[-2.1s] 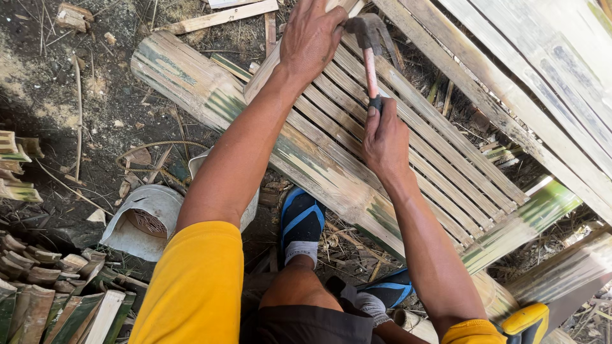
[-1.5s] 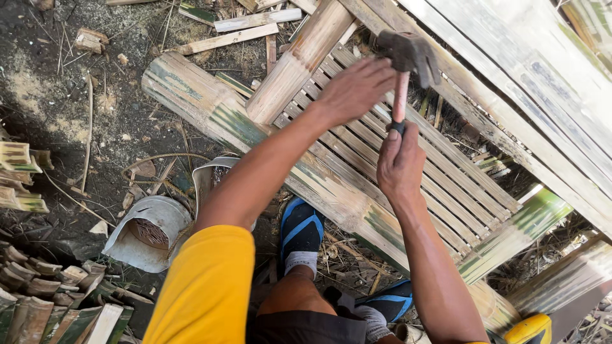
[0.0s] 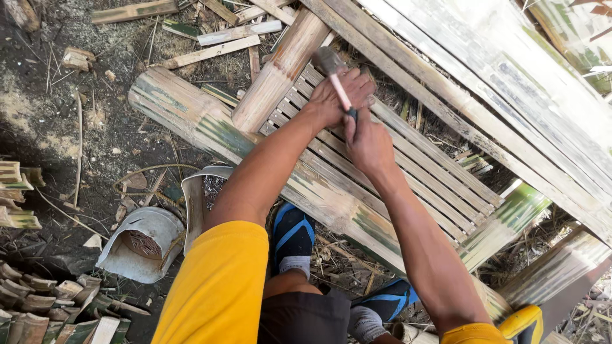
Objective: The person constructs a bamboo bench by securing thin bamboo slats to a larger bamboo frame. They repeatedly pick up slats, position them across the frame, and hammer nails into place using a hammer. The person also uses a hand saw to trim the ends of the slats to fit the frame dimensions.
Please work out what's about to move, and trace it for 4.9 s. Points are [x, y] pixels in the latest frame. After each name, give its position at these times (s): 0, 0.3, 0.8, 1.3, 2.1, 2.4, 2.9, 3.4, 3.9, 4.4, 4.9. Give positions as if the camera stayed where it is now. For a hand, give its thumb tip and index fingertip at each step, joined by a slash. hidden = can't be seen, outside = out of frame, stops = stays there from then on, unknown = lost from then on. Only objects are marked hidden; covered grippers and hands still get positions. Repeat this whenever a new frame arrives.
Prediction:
claw hammer: [341, 94] [349, 91] [390, 215] [384, 206] [389, 209] stops
thin bamboo slat: hidden hidden hidden [515, 161] [516, 149] [511, 143] [462, 159] [445, 201] [443, 153] [447, 169] [486, 183]
left hand: [362, 104]/[366, 89] [368, 109]/[376, 90] [388, 120]/[402, 112] [470, 102]/[480, 99] [463, 103]/[469, 100] [420, 114]/[440, 78] [395, 82]/[397, 90] [416, 125]/[434, 82] [434, 135]/[459, 110] [415, 148]/[431, 131] [491, 205]/[516, 190]
right hand: [352, 112]/[357, 103] [358, 119]/[369, 115] [419, 242]/[430, 233] [417, 238]/[426, 230] [526, 184]/[531, 180] [540, 167]/[544, 163] outside/[598, 293] [534, 271]/[533, 262] [538, 250]/[529, 244] [521, 233]/[522, 233] [529, 220]/[528, 222]

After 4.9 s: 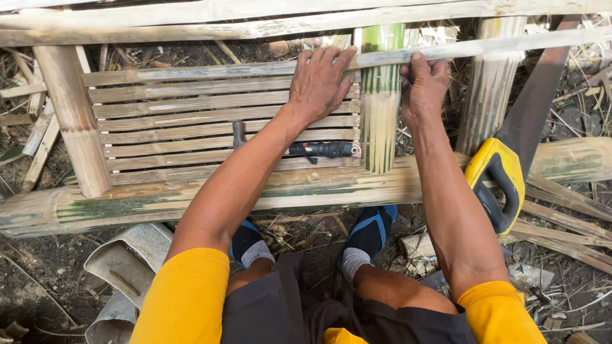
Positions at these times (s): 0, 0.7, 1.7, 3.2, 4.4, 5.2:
hand saw with yellow handle: [516, 134] [517, 147] [485, 319] [446, 246] [451, 277] [459, 245]
thin bamboo slat: [335, 62] [347, 64] [407, 108] [415, 158] [421, 155] [416, 158]
left hand: [351, 80]/[353, 47] [362, 74]/[356, 57] [440, 119]/[427, 110] [469, 183]/[460, 173] [478, 181]/[468, 171] [476, 186]/[468, 174]
right hand: [416, 55]/[421, 56] [454, 194]/[488, 190] outside [425, 309]/[424, 307] outside [435, 299]/[434, 300]

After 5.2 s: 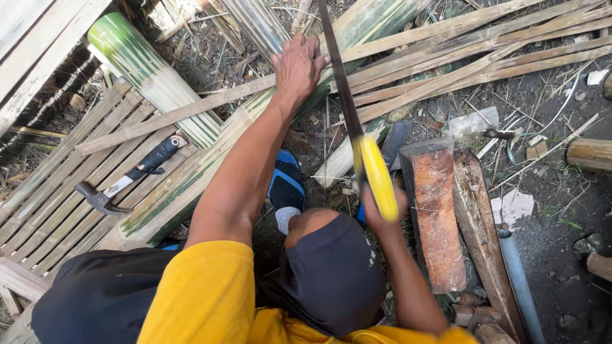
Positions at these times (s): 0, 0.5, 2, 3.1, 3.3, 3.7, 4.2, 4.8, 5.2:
claw hammer: [127, 179] [127, 179] [127, 179] [127, 179] [127, 179] [127, 179] [127, 179] [206, 154] [225, 35]
hand saw with yellow handle: [352, 124] [369, 163] [326, 42] [228, 64] stops
thin bamboo slat: [258, 85] [260, 86] [89, 153] [72, 156] [74, 155] [66, 157] [72, 155] [42, 159] [42, 159]
left hand: [329, 60]/[314, 57] [328, 57]/[316, 56] [85, 155]/[77, 137] [48, 160]/[50, 153] [50, 159]/[52, 154] [47, 206]/[39, 195] [180, 322]/[180, 317] [116, 324]/[121, 323] [87, 58]/[87, 55]
right hand: [366, 186]/[368, 187] [392, 243]/[393, 233] [344, 100]/[350, 71] [123, 76]/[111, 70] [126, 75]/[116, 70] [121, 77]/[112, 69] [119, 71]/[114, 63] [153, 178]/[140, 162] [166, 76]/[172, 69]

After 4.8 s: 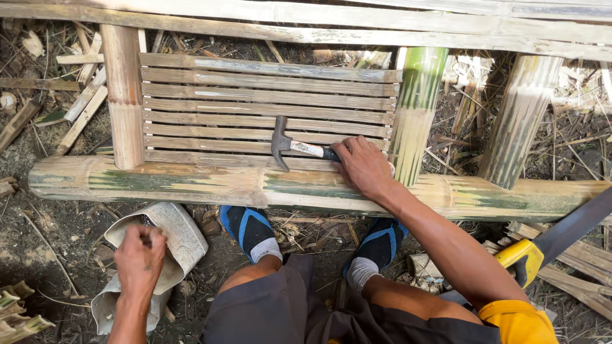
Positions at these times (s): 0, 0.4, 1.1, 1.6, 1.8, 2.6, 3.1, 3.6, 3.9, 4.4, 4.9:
claw hammer: [318, 151] [443, 112] [440, 111] [492, 112] [527, 152] [426, 101] [408, 97] [314, 91] [227, 81] [189, 70] [189, 72]
left hand: [158, 226]/[158, 227] [398, 59]/[398, 56] [408, 62]/[407, 59] [383, 61]/[374, 58] [383, 63]/[375, 55] [335, 88]/[341, 60] [181, 241]/[185, 236] [129, 192]/[125, 186] [114, 60]/[108, 60] [141, 59]/[133, 55] [141, 63]/[135, 58]
right hand: [332, 164]/[336, 144] [443, 134]/[445, 131] [442, 130]/[445, 124] [483, 138]/[474, 132] [501, 168]/[495, 151] [421, 126]/[416, 135] [401, 124]/[406, 128] [310, 113]/[321, 116] [214, 106]/[226, 110] [175, 94]/[179, 90] [180, 90]/[189, 90]

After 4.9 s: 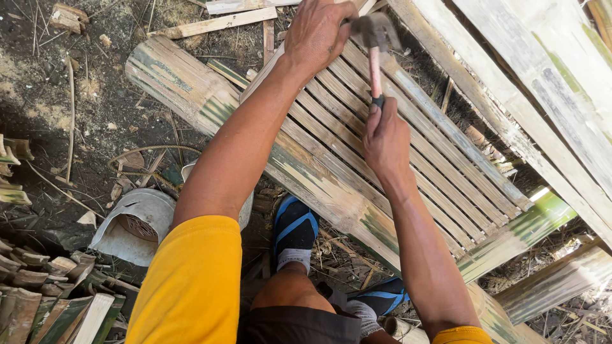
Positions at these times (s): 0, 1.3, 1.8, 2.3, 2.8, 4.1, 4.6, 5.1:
claw hammer: [375, 75] [420, 112] [434, 92] [426, 240] [424, 242] [450, 246] stops
thin bamboo slat: hidden hidden hidden [601, 175] [597, 176] [482, 196] [425, 145] [503, 169]
long pale bamboo strip: [492, 113] [492, 113] [492, 113] [492, 113] [492, 113] [492, 113] [516, 110] [595, 153]
long pale bamboo strip: [541, 151] [541, 151] [541, 151] [541, 151] [541, 151] [541, 151] [573, 128] outside
left hand: [349, 29]/[351, 20] [410, 79]/[410, 63] [411, 85]/[412, 75] [527, 131]/[535, 133] [538, 113]/[546, 108] [463, 161]/[473, 135] [475, 58]/[460, 27] [456, 131]/[464, 109]
right hand: [378, 105]/[381, 108] [409, 112]/[409, 92] [427, 127]/[437, 121] [430, 254]/[439, 239] [431, 258]/[443, 248] [556, 273]/[554, 264] [556, 268]/[555, 261] unknown

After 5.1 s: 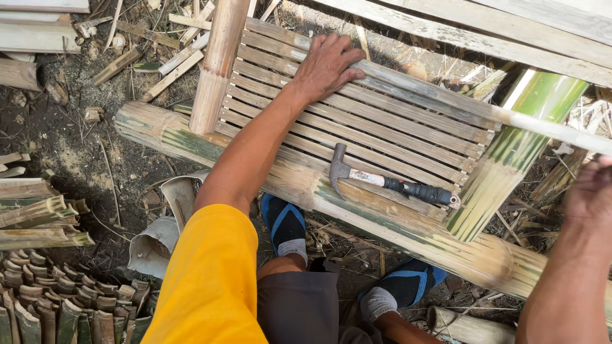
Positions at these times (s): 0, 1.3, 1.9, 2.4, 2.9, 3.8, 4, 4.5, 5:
thin bamboo slat: [421, 90] [519, 111] [532, 133] [543, 286] [540, 289] [549, 291] [548, 285] [542, 285] [540, 282]
left hand: [365, 78]/[364, 57] [521, 123]/[516, 107] [538, 144]/[527, 128] [565, 308]/[543, 287] [556, 302]/[553, 279] [557, 298]/[548, 279] [559, 296]/[549, 273] [546, 291]/[550, 277] [550, 287]/[550, 274]

